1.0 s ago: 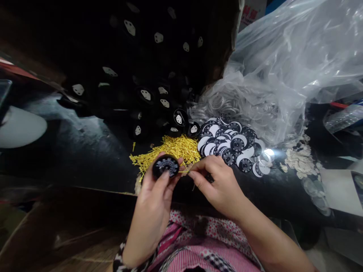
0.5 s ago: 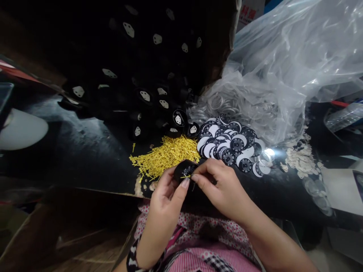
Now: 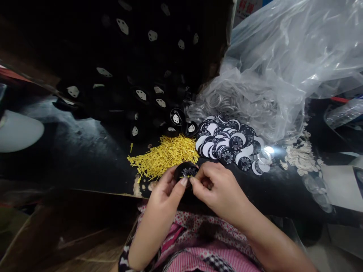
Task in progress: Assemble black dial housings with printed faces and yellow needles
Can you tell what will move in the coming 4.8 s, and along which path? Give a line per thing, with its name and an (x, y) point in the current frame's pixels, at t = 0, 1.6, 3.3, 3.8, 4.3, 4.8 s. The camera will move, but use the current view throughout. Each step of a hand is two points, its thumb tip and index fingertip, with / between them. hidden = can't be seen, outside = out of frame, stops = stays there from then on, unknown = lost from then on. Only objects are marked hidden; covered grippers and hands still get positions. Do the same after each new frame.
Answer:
black dial housing with printed face: (186, 173) (193, 167) hidden hidden hidden hidden
yellow needle: (186, 177) (193, 167) hidden hidden hidden hidden
black dial housing: (135, 131) (135, 131) (135, 131) (135, 131) (148, 161) (183, 168)
printed dial face: hidden hidden hidden hidden (233, 157) (214, 165)
left hand: (185, 176)/(183, 165) (184, 167)/(190, 164) unknown
right hand: (192, 180)/(197, 187) (230, 110)/(227, 105) (169, 208)/(171, 208) (187, 192)/(185, 198) (231, 162)/(230, 152) (216, 162)/(212, 160)

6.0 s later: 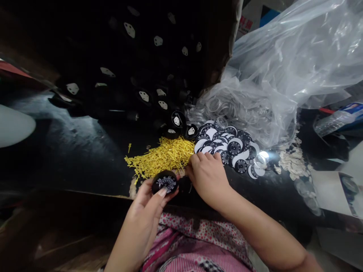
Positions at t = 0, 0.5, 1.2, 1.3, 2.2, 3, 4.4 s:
black dial housing: (165, 184) (165, 181) (170, 176) (169, 172) (185, 179) (190, 168) (199, 157)
printed dial face: (166, 184) (166, 181) (171, 177) (170, 172) (187, 180) (191, 168) (199, 157)
yellow needle: hidden hidden (190, 175) (185, 178) (187, 184) (192, 170) (198, 156)
left hand: (164, 184)/(162, 177) (168, 180)/(168, 172) (170, 175)/(172, 164) (175, 174)/(172, 161) (187, 184)/(186, 176) (192, 173)/(192, 161) (191, 154)/(197, 157)
right hand: (189, 165)/(193, 167) (194, 165)/(196, 167) (193, 176)/(195, 180) (191, 178)/(192, 183) (195, 182)/(197, 191) (200, 174)/(201, 179) (223, 130)/(216, 121)

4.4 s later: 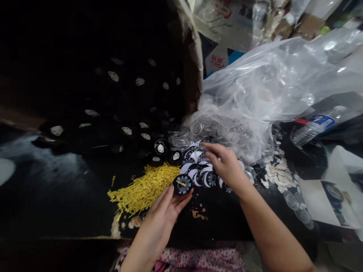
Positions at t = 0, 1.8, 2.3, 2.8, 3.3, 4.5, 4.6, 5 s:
black dial housing: (161, 147) (161, 147) (161, 147) (156, 155) (152, 198) (180, 208) (182, 208) (178, 226)
printed dial face: hidden hidden hidden hidden (222, 176) (183, 208) (185, 209) (181, 225)
clear plastic bag of covers: (252, 98) (245, 98) (248, 101) (241, 105) stops
left hand: (173, 183)/(182, 184) (220, 187)/(222, 167) (222, 187)/(221, 166) (157, 159)/(148, 152) (153, 196)/(147, 187) (177, 211)/(181, 195) (179, 213)/(182, 196) (180, 227)/(181, 210)
right hand: (205, 153)/(198, 145) (208, 112)/(210, 111) (202, 115)/(202, 114) (226, 200)/(219, 199) (222, 180)/(221, 167) (186, 202)/(186, 201) (186, 201)/(189, 202) (189, 221)/(181, 211)

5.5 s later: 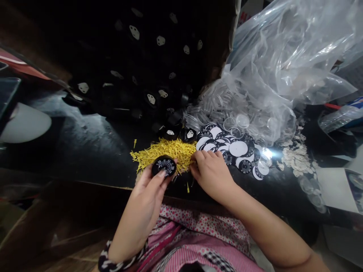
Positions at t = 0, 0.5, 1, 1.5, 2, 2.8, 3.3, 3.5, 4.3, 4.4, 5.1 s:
black dial housing: (164, 167) (152, 178) (156, 185) (169, 180) (187, 171) (187, 177) (186, 174) (191, 172) (196, 179) (194, 181) hidden
printed dial face: (164, 167) (152, 178) (155, 186) (169, 182) (189, 172) (189, 172) (190, 173) (195, 172) hidden hidden hidden
yellow needle: hidden hidden hidden (186, 177) (188, 176) (191, 183) (195, 176) (196, 173) hidden hidden hidden
left hand: (166, 168)/(164, 158) (152, 179)/(151, 171) (154, 186)/(154, 172) (166, 180)/(170, 169) (190, 176)/(188, 164) (190, 183)/(190, 173) (193, 184)/(189, 176) (191, 177)/(189, 165) (201, 181)/(201, 167) (201, 181)/(199, 166) (166, 128)/(163, 121)
right hand: (192, 164)/(194, 162) (192, 177)/(190, 177) (184, 171)/(183, 172) (188, 177)/(191, 180) (196, 175)/(195, 179) (196, 184)/(204, 194) (197, 174)/(197, 176) (212, 155)/(209, 155) (200, 159)/(200, 170) (198, 157)/(196, 171) (200, 172)/(198, 176)

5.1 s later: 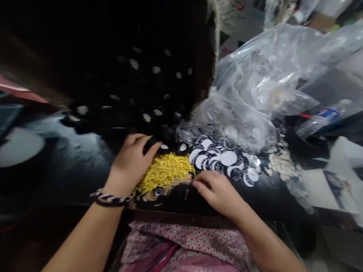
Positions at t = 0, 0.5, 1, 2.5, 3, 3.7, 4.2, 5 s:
black dial housing: (151, 146) (151, 178) (181, 186) (166, 199) (171, 189) (180, 184) (181, 187) (184, 186)
printed dial face: hidden (227, 156) (201, 178) (168, 200) (172, 189) (181, 184) (182, 188) (185, 186)
left hand: (162, 143)/(159, 137) (140, 170)/(153, 165) (171, 179)/(181, 174) (167, 203)/(166, 190) (170, 187)/(173, 178) (181, 187)/(178, 175) (184, 191)/(181, 182) (181, 191)/(182, 183)
right hand: (195, 182)/(193, 186) (230, 156)/(229, 157) (199, 178)/(196, 176) (195, 179)/(192, 179) (187, 186)/(190, 185) (187, 188)/(187, 192) (189, 190)/(190, 197) (190, 187)/(189, 191)

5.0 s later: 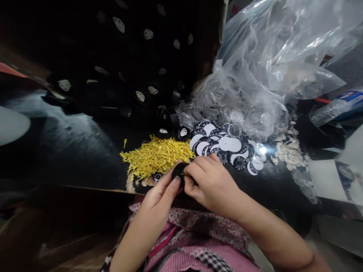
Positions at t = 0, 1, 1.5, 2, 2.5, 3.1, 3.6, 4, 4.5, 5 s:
black dial housing: (181, 173) (183, 165) (191, 172) (192, 190) hidden hidden hidden hidden hidden hidden
printed dial face: (181, 174) (183, 165) (191, 173) hidden hidden hidden hidden hidden hidden hidden
yellow needle: hidden (182, 164) (192, 173) hidden hidden hidden hidden hidden hidden hidden
clear round dial cover: hidden (229, 138) (192, 170) (193, 189) hidden hidden hidden hidden hidden hidden
black dial housing: hidden hidden hidden hidden hidden hidden hidden (113, 160) (118, 169) (167, 186)
left hand: (177, 179)/(178, 170) (175, 163)/(185, 163) (193, 175)/(192, 163) (202, 197)/(199, 176) (60, 246)/(56, 216) (124, 121)/(128, 102) (116, 83)/(114, 75) (91, 98)/(101, 91) (133, 167)/(129, 148) (154, 186)/(158, 165)
right hand: (186, 175)/(186, 179) (234, 141)/(227, 132) (201, 169)/(189, 158) (192, 164)/(191, 177) (198, 220)/(192, 218) (190, 205)/(184, 209) (190, 186)/(184, 183) (192, 187)/(187, 186) (189, 186)/(187, 191) (176, 195)/(170, 173)

